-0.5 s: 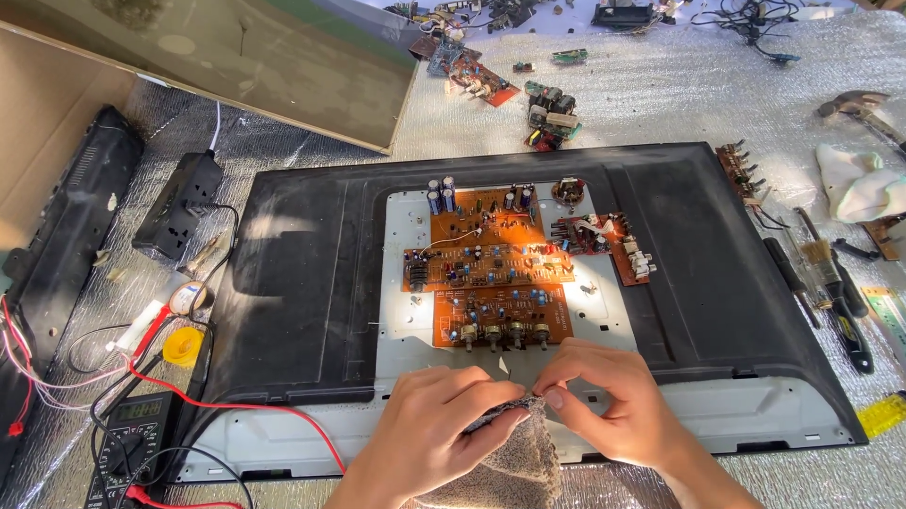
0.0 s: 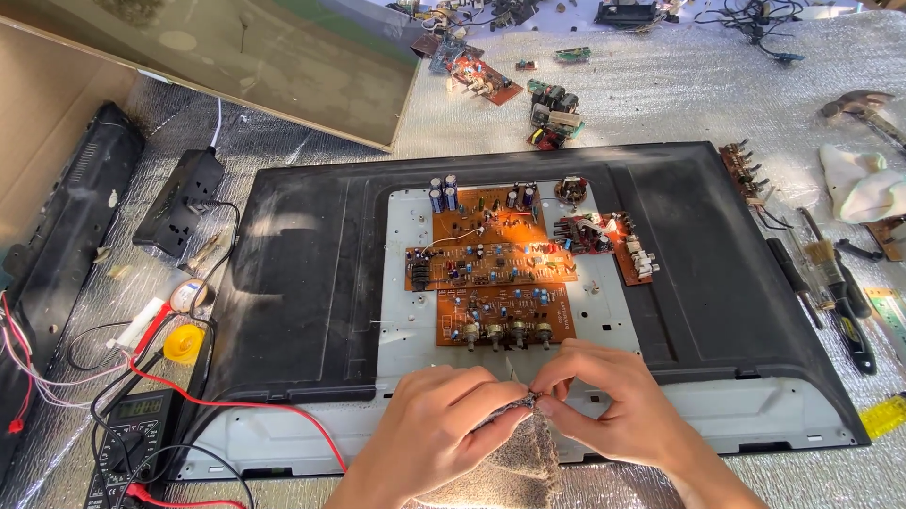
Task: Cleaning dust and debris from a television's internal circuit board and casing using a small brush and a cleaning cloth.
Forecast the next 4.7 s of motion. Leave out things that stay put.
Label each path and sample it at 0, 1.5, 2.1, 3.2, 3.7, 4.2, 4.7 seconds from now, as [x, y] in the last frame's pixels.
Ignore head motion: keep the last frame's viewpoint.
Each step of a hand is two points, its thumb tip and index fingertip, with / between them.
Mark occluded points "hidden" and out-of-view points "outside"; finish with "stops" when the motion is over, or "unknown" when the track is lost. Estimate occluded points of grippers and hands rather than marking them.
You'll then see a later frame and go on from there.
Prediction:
grey-beige cleaning cloth: [510, 460] [525, 463] [521, 466] [529, 476] stops
left hand: [526, 409]/[519, 399] [521, 409]/[518, 407] [530, 426]/[527, 401] [524, 418]/[503, 437] [522, 417]/[505, 434] [522, 416]/[495, 434] [529, 429]/[511, 438]
right hand: [536, 398]/[538, 397] [552, 379]/[558, 384] [549, 395]/[548, 396] [552, 398]/[548, 403] [550, 408]/[532, 381] [537, 414]/[528, 407] [549, 425]/[548, 426]

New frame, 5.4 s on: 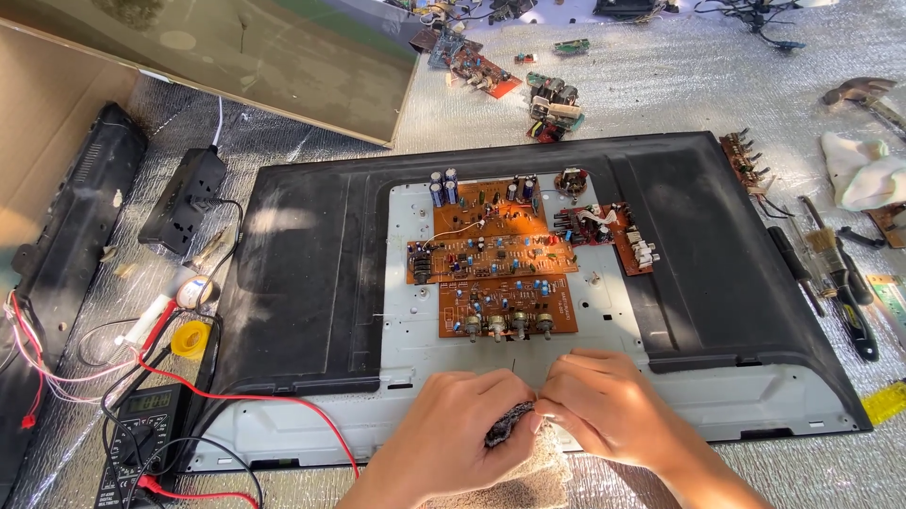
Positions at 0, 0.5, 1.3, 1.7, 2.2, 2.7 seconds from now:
grey-beige cleaning cloth: [527, 462] [523, 452] [559, 379] [576, 379] stops
left hand: [531, 409]/[514, 419] [538, 410]/[519, 389] [495, 354]/[494, 337] [505, 366]/[520, 335] [509, 372]/[521, 342] [508, 371]/[506, 361]
right hand: [543, 403]/[554, 408] [557, 382]/[550, 384] [598, 328]/[617, 305] [621, 314]/[637, 293] [625, 319]/[641, 298] [631, 321]/[649, 300]

